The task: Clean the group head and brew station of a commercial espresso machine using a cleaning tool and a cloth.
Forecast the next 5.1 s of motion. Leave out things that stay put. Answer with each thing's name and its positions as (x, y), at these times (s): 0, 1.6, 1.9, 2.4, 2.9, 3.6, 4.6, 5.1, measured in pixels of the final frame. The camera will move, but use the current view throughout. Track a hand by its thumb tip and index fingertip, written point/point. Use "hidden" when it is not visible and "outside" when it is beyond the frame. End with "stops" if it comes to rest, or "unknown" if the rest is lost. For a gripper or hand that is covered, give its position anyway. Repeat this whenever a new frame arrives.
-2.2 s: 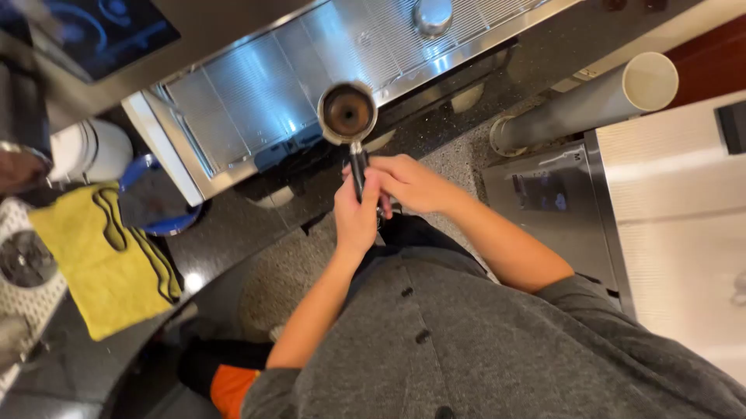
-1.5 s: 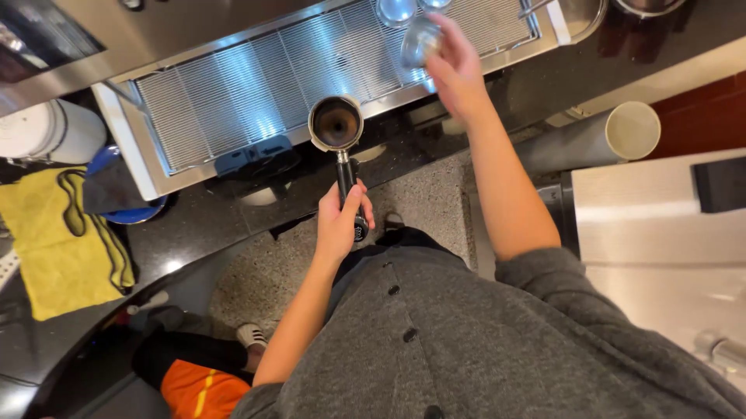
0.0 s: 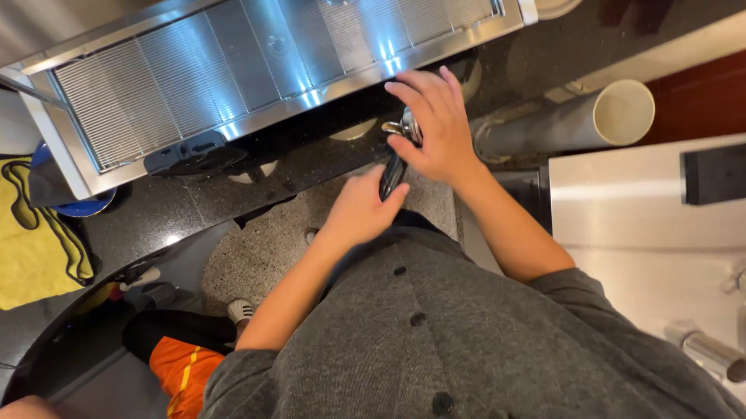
portafilter with black handle: (402, 145) hidden hidden hidden hidden hidden (455, 115) (455, 115)
black cleaning brush with red tip: hidden hidden hidden hidden (282, 182) (287, 168) (364, 272) (289, 216)
left hand: (407, 192)/(390, 187) (367, 149)/(344, 127) (364, 211)/(345, 193) (349, 233)/(326, 223) (314, 198)/(290, 185) (291, 195)/(283, 181) (295, 142)/(172, 71) (171, 70)/outside

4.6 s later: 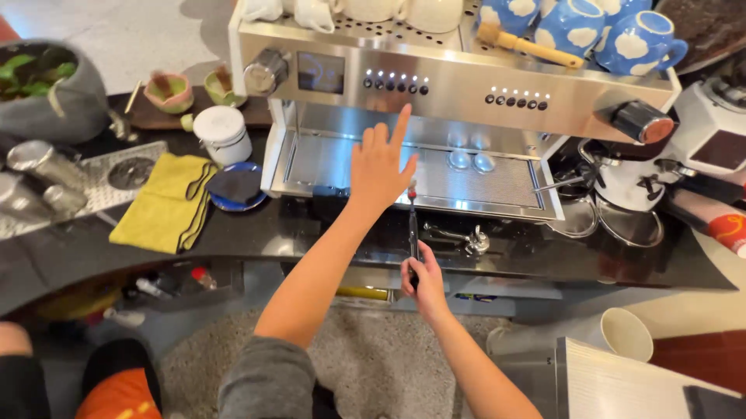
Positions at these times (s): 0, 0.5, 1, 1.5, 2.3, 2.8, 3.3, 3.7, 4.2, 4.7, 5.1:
black cleaning brush with red tip: (413, 233) (394, 183) (406, 135) (412, 132) (405, 135) (416, 146) (410, 130) (408, 133) (405, 142) (422, 148) (425, 139)
left hand: (412, 158)/(403, 106) (413, 100)/(410, 47) unknown
right hand: (411, 257)/(412, 238) (397, 225)/(401, 210) (405, 175)/(406, 161) (410, 169)/(406, 157) (409, 165)/(405, 155) (421, 174)/(416, 163) (411, 157)/(408, 148) (408, 159)/(406, 154) (406, 161)/(402, 152) (426, 181)/(424, 173) (425, 168)/(424, 160)

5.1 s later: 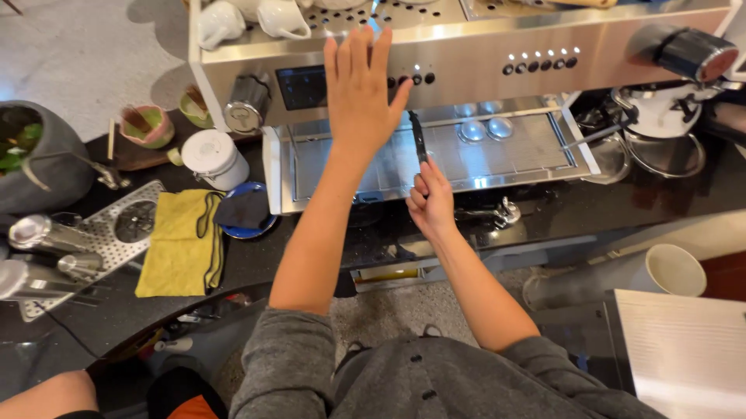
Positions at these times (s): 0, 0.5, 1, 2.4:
black cleaning brush with red tip: (420, 144) (398, 147) stops
right hand: (424, 163)/(421, 153) (399, 160)/(397, 152) (406, 167)/(399, 155) (407, 161)/(399, 150)

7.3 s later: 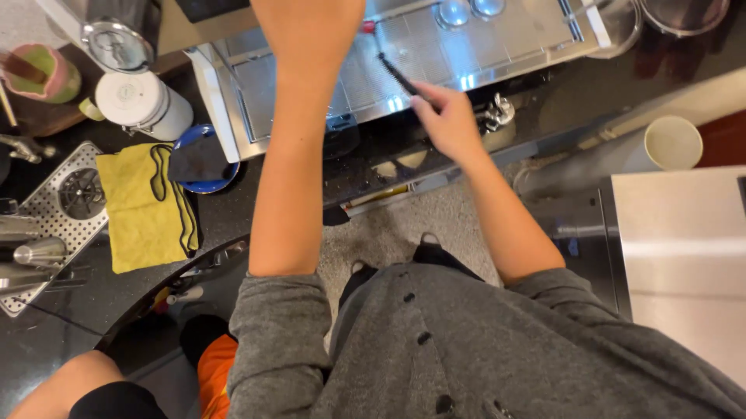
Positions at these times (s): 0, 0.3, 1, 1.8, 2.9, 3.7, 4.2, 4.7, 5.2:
black cleaning brush with red tip: (401, 78) (470, 93) (520, 93) (484, 28) (494, 43) (525, 33) (512, 8) (481, 24) (485, 32)
right hand: (415, 99)/(411, 80) (483, 119)/(483, 101) (522, 111)/(519, 91) (496, 66)/(484, 46) (509, 72)/(499, 54) (540, 65)/(525, 48) (521, 39)/(516, 42) (489, 51)/(485, 53) (497, 63)/(485, 53)

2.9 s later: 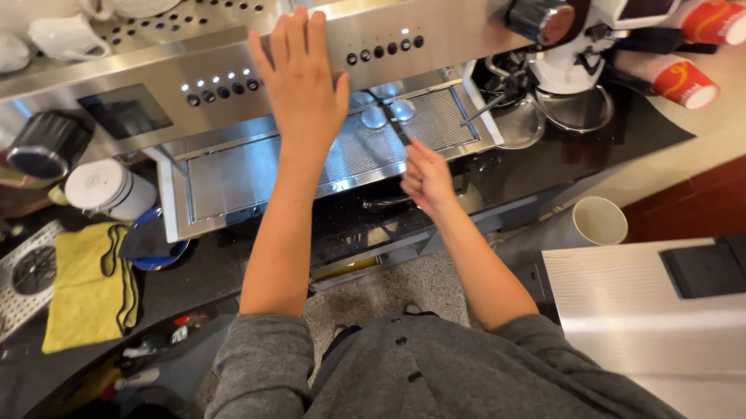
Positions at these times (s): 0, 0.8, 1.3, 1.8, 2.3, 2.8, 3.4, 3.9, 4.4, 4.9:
black cleaning brush with red tip: (396, 126) (419, 118) (407, 101) (383, 112) (385, 117) (377, 112) (422, 116) (416, 114) (385, 108) (387, 121)
left hand: (345, 73)/(318, 12) (352, 65)/(317, 9) (358, 65)/(315, 12) (362, 68)/(323, 10) (361, 68)/(325, 9) (360, 67)/(321, 11) (362, 63)/(323, 10) (366, 64)/(327, 8) (371, 64)/(332, 9) (375, 64)/(329, 9)
right hand: (410, 147)/(403, 134) (434, 141)/(423, 129) (419, 123)/(415, 125) (393, 131)/(391, 133) (397, 139)/(388, 132) (393, 138)/(387, 130) (431, 137)/(424, 133) (423, 134)/(417, 131) (390, 128)/(388, 134) (394, 142)/(386, 138)

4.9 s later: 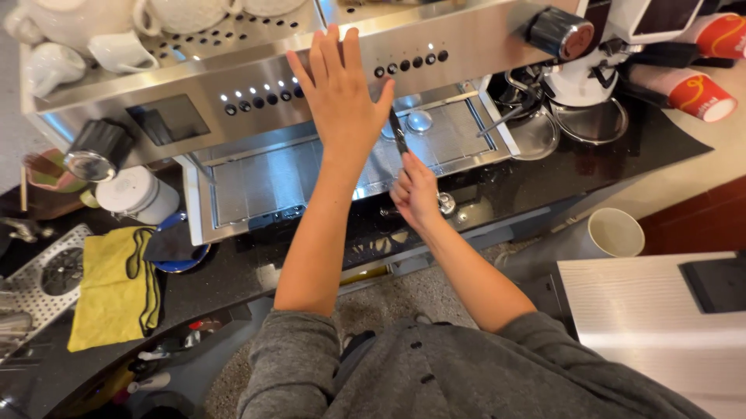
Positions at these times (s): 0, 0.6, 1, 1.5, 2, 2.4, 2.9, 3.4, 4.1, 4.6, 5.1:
black cleaning brush with red tip: (399, 135) (413, 153) (408, 132) (397, 141) (390, 147) (397, 146) (427, 146) (417, 156) (405, 188) (366, 179) (358, 178)
left hand: (389, 81)/(349, 33) (404, 73)/(358, 39) (404, 69)/(356, 36) (414, 75)/(369, 42) (413, 70)/(367, 37) (414, 69)/(370, 35) (410, 67)/(361, 28) unknown
right hand: (405, 154)/(397, 151) (425, 172)/(419, 175) (418, 151)/(419, 164) (400, 146)/(397, 153) (397, 156)/(387, 150) (405, 156)/(399, 158) (440, 163)/(435, 169) (430, 175)/(426, 164) (426, 206)/(424, 197) (394, 194)/(389, 184) (345, 230)/(336, 229)

